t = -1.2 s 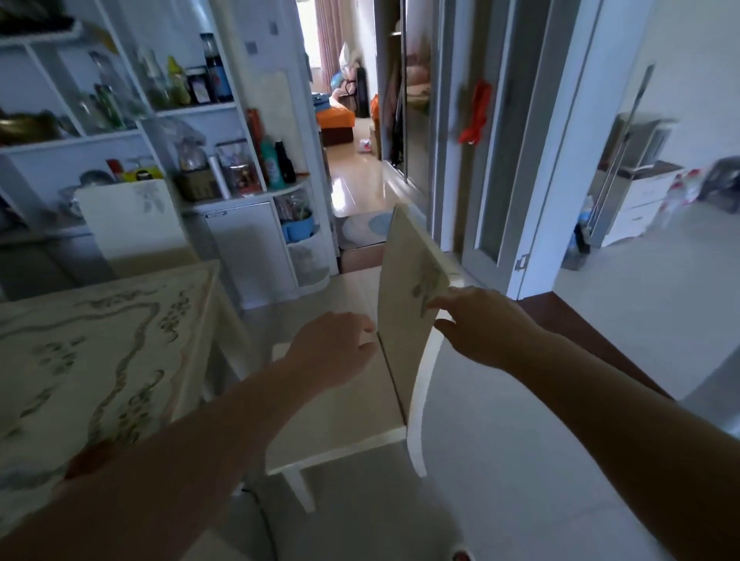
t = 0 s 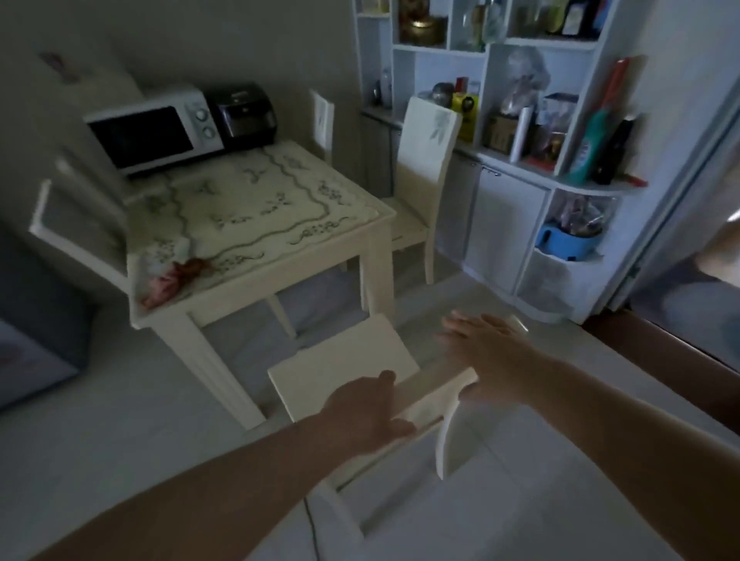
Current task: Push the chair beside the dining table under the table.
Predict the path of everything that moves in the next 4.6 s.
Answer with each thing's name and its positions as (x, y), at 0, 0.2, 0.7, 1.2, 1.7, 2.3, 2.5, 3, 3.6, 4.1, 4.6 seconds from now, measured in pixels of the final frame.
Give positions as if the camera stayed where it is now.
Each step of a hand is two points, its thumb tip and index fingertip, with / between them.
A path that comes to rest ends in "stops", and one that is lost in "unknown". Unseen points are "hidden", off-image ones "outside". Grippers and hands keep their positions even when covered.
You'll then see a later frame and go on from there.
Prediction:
cream high-backed wooden dining chair: (382, 419) (382, 419) (385, 422) (377, 417) (361, 390) (341, 364) (334, 357) (325, 347) (334, 358) stops
left hand: (415, 424)/(391, 377) (404, 419)/(385, 372) (392, 409)/(384, 362) (385, 415)/(396, 364) (351, 370)/(364, 322) (315, 314)/(330, 278) (308, 305)/(321, 270) (295, 285)/(309, 254) (309, 287)/(299, 241) (391, 257)/(389, 225) (457, 182)/(455, 175)
right hand: (453, 391)/(430, 326) (459, 377)/(423, 322) (452, 377)/(412, 332) (450, 382)/(413, 338) (414, 340)/(382, 306) (371, 291)/(347, 264) (362, 282)/(338, 255) (346, 267)/(324, 241) (347, 264)/(330, 231) (436, 260)/(423, 224) (494, 181)/(485, 165)

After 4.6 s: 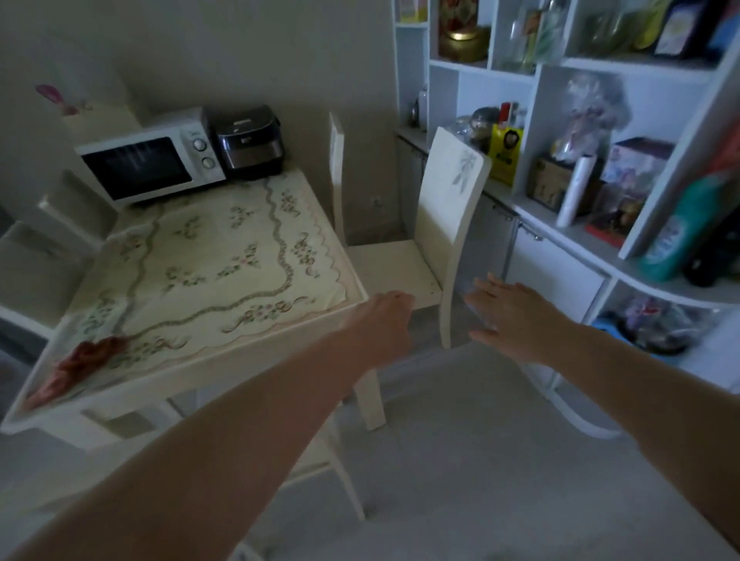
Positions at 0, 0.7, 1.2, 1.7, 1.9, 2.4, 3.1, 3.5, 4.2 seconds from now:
cream high-backed wooden dining chair: (432, 246) (432, 246) (432, 246) (431, 236) (432, 242) (431, 251) (430, 253) (413, 255) (395, 252)
left hand: (400, 326)/(408, 304) (459, 223)/(450, 206) (463, 161)/(450, 160) (486, 146)/(468, 157) (497, 144)/(468, 155) (491, 162)/(460, 153) (485, 171)/(458, 158) (463, 173)/(437, 163) (446, 174)/(422, 165)
right hand: (468, 327)/(464, 289) (502, 199)/(494, 191) (473, 143)/(468, 137) (458, 137)/(455, 127) (453, 140)/(449, 129) (452, 149)/(450, 131) (451, 150)/(450, 129) (430, 154)/(428, 133) (417, 147)/(403, 146)

